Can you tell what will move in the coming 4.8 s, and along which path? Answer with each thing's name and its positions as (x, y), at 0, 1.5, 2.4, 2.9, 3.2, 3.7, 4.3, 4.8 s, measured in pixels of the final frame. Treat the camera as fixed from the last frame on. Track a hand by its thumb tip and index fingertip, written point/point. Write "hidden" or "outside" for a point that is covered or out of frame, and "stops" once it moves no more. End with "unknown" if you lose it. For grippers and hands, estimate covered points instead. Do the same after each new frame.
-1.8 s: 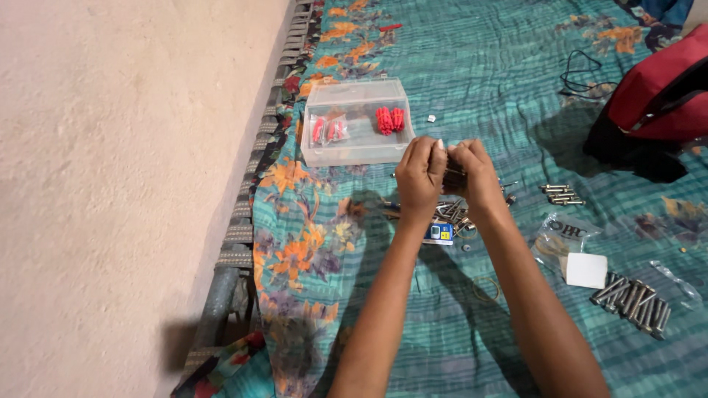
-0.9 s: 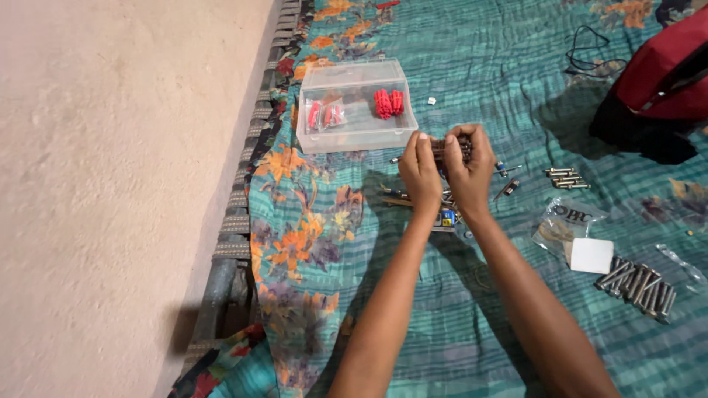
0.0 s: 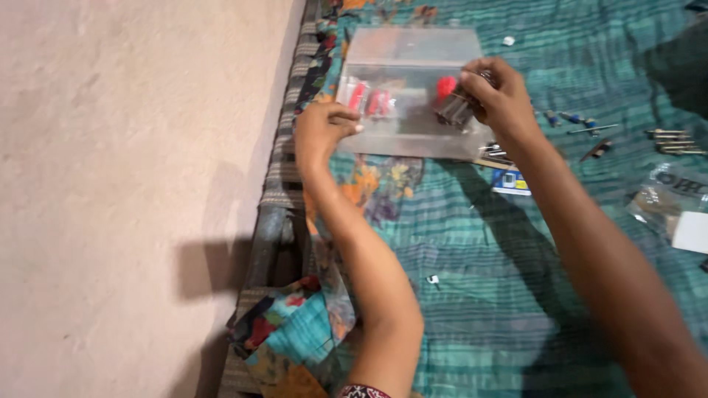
bundle of dark screws: (460, 103) (407, 125) stops
clear plastic box with hinged lid: (412, 97) (461, 97) stops
bunch of long silver screws: hidden hidden hidden (619, 133) (626, 120) (617, 125) (611, 115) (606, 113)
left hand: (357, 128)/(354, 112) (541, 147)/(551, 120) (545, 138)/(555, 126) (533, 148)/(539, 147) (540, 142)/(543, 142) (585, 134)/(579, 127) (597, 115)/(594, 112) (600, 100)/(595, 104)
right hand: (465, 78)/(466, 76) (612, 129)/(605, 119) (634, 161)/(635, 150) (633, 135)/(635, 127) (625, 127)/(631, 114) (613, 127)/(621, 108) (619, 124)/(628, 89) (613, 122)/(620, 87)

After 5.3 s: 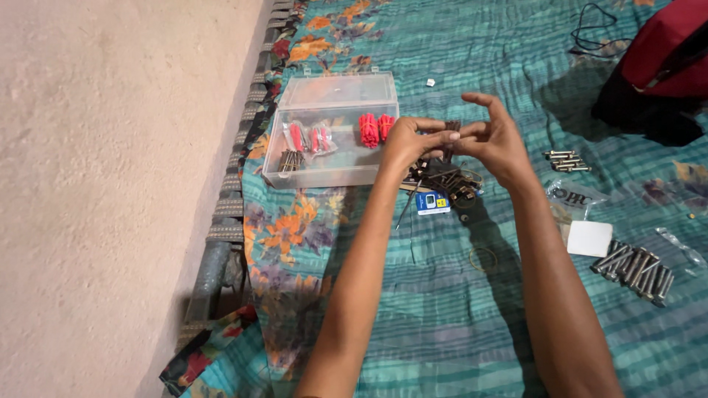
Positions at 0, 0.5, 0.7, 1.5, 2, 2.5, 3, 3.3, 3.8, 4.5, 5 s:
bunch of long silver screws: (451, 138) (431, 132) (426, 150) (430, 143) (443, 142) (440, 139) (457, 141) (454, 144) (453, 145) (453, 144) (467, 132)
left hand: (454, 133)/(451, 128) (436, 129)/(434, 121) (429, 156)/(431, 153) (435, 149)/(430, 142) (448, 144)/(444, 139) (444, 139)/(443, 136) (459, 132)/(457, 132) (457, 133)/(455, 131) (454, 134)/(453, 129) (448, 143)/(447, 147) (466, 140)/(462, 128)
right hand: (453, 143)/(466, 98) (438, 145)/(451, 106) (438, 169)/(439, 158) (443, 175)/(446, 170) (439, 186)/(440, 178) (443, 186)/(436, 179) (468, 132)/(464, 118) (465, 134)/(463, 124) (462, 138)/(459, 117) (455, 146)/(448, 128) (467, 132)/(464, 123)

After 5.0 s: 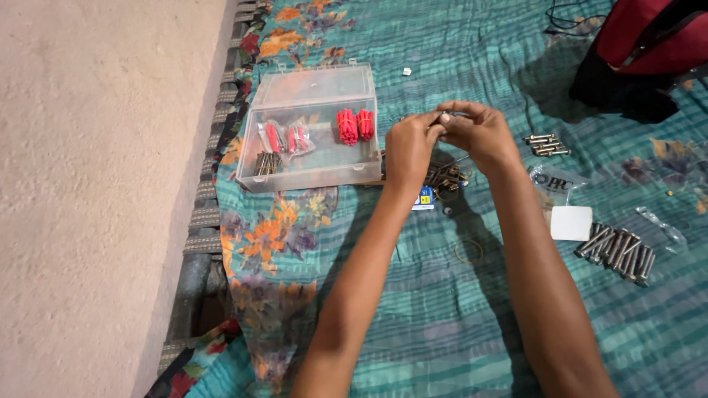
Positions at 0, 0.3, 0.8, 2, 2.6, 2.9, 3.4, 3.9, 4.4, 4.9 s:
bunch of long silver screws: (446, 117) (443, 121) (451, 113) (440, 120) (439, 121) (430, 118) (428, 117) (423, 114) (425, 114) (437, 110)
left hand: (445, 125)/(440, 113) (455, 127)/(447, 105) (439, 121)/(441, 107) (443, 124)/(440, 112) (435, 121)/(433, 116) (418, 119)/(415, 112) (416, 116)/(414, 110) (411, 116)/(408, 109) (412, 114)/(410, 108) (421, 115)/(419, 109)
right hand: (446, 117)/(442, 108) (462, 105)/(460, 96) (463, 107)/(463, 102) (451, 109)/(443, 102) (447, 111)/(441, 111) (467, 150)/(459, 142) (444, 163)/(444, 153) (451, 147)/(455, 138) (425, 172)/(422, 168) (456, 116)/(455, 115)

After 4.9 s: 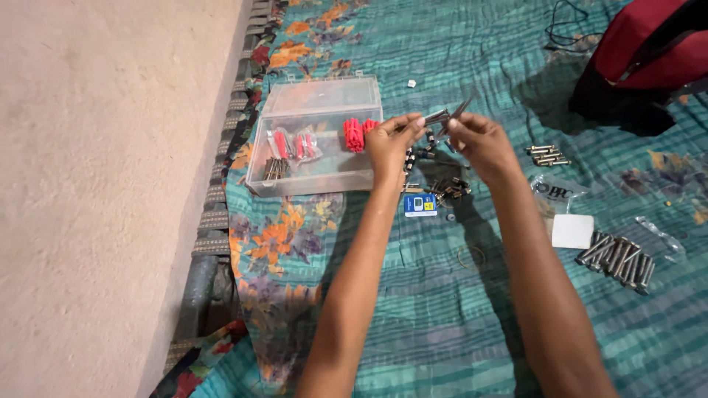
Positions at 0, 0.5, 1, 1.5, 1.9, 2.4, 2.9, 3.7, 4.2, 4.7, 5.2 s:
clear plastic box with hinged lid: (319, 137) (319, 137) (319, 137) (310, 137) (304, 125) stops
bunch of long silver screws: (436, 117) (438, 122) (446, 119) (438, 128) (438, 130) (441, 144) (442, 142) (444, 143) (438, 142) (432, 149) (452, 140)
left hand: (420, 121)/(418, 116) (425, 122)/(421, 115) (435, 119)/(432, 112) (372, 176)/(369, 154) (364, 128)/(368, 127) (395, 154)/(395, 144) (398, 166)/(401, 167) (402, 154)/(403, 154) (418, 130)/(418, 116) (426, 144)/(431, 134) (406, 174)/(401, 167)
right hand: (454, 123)/(453, 122) (435, 131)/(433, 127) (450, 113)/(442, 110) (443, 119)/(446, 123) (440, 123)/(444, 126) (446, 139)/(448, 140) (448, 136)/(447, 138) (449, 139)/(449, 140) (440, 140)/(442, 138) (435, 145)/(434, 145) (459, 135)/(460, 134)

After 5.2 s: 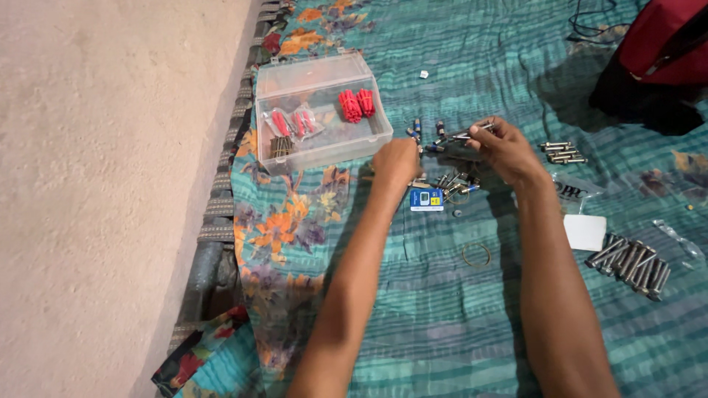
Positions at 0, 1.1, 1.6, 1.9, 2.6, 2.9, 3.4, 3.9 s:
bunch of long silver screws: (466, 134) (456, 133) (462, 134) (458, 136) (440, 151) stops
left hand: (416, 166)/(412, 159) (433, 136)/(431, 135) (411, 179)/(421, 170) (406, 174)/(412, 170) (427, 133)/(428, 134) (438, 139)/(433, 135) (434, 135)/(434, 127) (434, 146)/(431, 137)
right hand: (473, 128)/(474, 128) (461, 129)/(461, 129) (465, 129)/(467, 132) (463, 131)/(465, 133) (441, 149)/(442, 149) (435, 148)/(433, 145) (442, 144)/(440, 141) (442, 144)/(441, 139)

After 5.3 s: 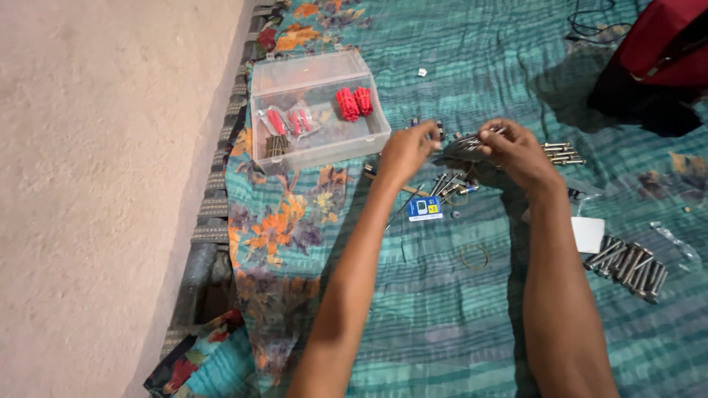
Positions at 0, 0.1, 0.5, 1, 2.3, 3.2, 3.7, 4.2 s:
bunch of long silver screws: (473, 140) (468, 144) (470, 144) (479, 139) (455, 156) (495, 143) (486, 142) (474, 145)
small blue card packet: (425, 208) (425, 208) (425, 208) (425, 208) (425, 208) (431, 221) (435, 215) (435, 215)
left hand: (433, 146)/(435, 140) (443, 133)/(443, 126) (456, 143)/(459, 136) (453, 181)/(442, 170) (459, 143)/(455, 139) (439, 213)/(437, 190) (430, 135)/(425, 130) (457, 147)/(456, 139)
right hand: (484, 135)/(482, 133) (477, 138)/(475, 138) (474, 139)/(470, 138) (487, 132)/(486, 133) (457, 154)/(452, 150) (501, 134)/(500, 135) (490, 135)/(487, 135) (475, 139)/(472, 137)

